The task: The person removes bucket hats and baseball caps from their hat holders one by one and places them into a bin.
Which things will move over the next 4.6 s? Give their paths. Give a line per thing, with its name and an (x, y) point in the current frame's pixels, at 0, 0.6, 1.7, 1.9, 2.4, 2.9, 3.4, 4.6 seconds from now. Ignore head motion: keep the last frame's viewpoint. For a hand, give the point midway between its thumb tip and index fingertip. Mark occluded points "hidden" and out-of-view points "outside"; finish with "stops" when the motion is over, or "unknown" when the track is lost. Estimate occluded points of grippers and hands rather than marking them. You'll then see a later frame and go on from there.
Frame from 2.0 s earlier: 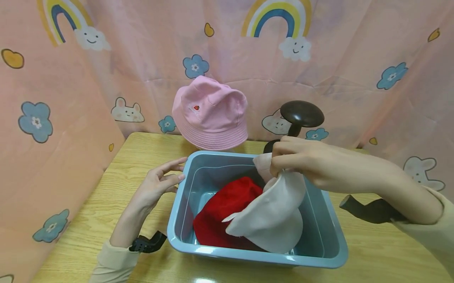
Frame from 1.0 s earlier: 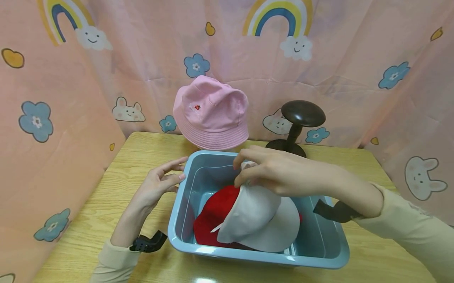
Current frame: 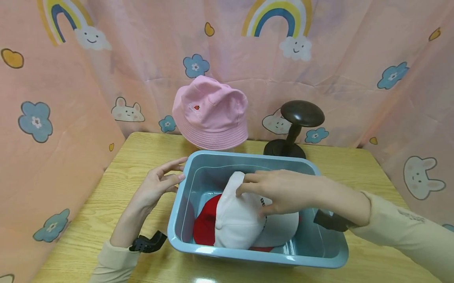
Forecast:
right hand: (255, 206) (249, 209) (240, 211) (241, 210) (245, 202) (245, 193) (243, 175) (237, 135)

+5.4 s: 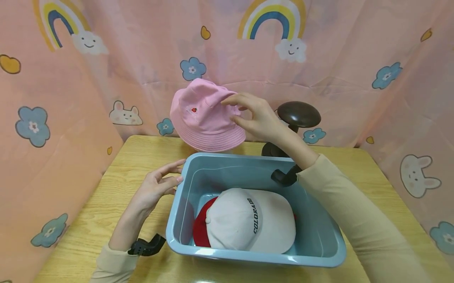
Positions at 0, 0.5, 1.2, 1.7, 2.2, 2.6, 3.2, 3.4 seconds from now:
right hand: (233, 112) (230, 98) (227, 90) (222, 90) (222, 91) (224, 93) (233, 83) (237, 79)

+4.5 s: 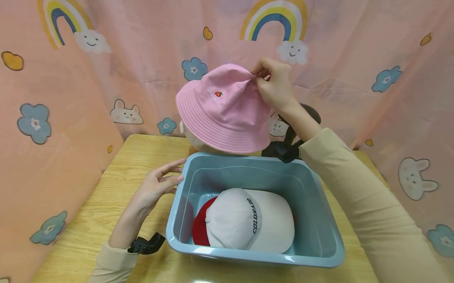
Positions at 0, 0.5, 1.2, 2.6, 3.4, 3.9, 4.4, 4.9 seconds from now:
pink bucket hat: (226, 109) (230, 115) (238, 128) (250, 192) (241, 210) (241, 212) stops
right hand: (263, 76) (270, 79) (284, 88) (281, 157) (266, 176) (268, 173) (269, 180) (256, 177)

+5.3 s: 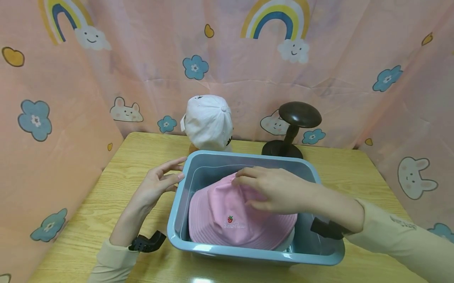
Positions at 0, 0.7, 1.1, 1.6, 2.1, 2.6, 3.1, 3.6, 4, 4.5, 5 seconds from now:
right hand: (248, 193) (240, 212) (238, 213) (236, 214) (237, 210) (237, 198) (235, 184) (235, 170) (234, 161) (231, 145) (230, 135)

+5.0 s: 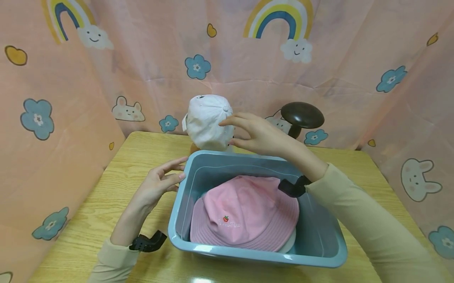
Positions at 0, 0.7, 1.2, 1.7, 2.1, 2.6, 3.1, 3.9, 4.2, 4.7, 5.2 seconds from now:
right hand: (232, 135) (229, 123) (228, 115) (226, 111) (224, 110) (224, 110) (227, 109) (225, 102) (223, 98) (220, 92) (218, 89)

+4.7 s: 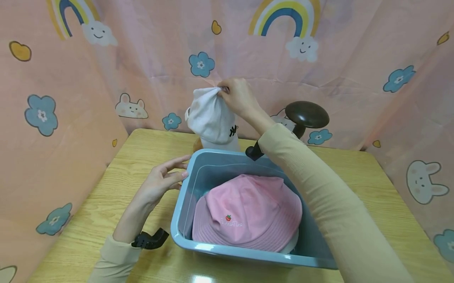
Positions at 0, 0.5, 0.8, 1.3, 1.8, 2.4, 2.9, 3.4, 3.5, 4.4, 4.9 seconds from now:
white baseball cap with black logo: (213, 119) (213, 117) (213, 113) (220, 111) (227, 111) (240, 107) (250, 104) (258, 101) (261, 99) (284, 108) (292, 124)
right hand: (225, 90) (222, 88) (227, 82) (235, 80) (248, 79) (264, 73) (276, 63) (289, 58) (294, 56) (325, 59) (336, 81)

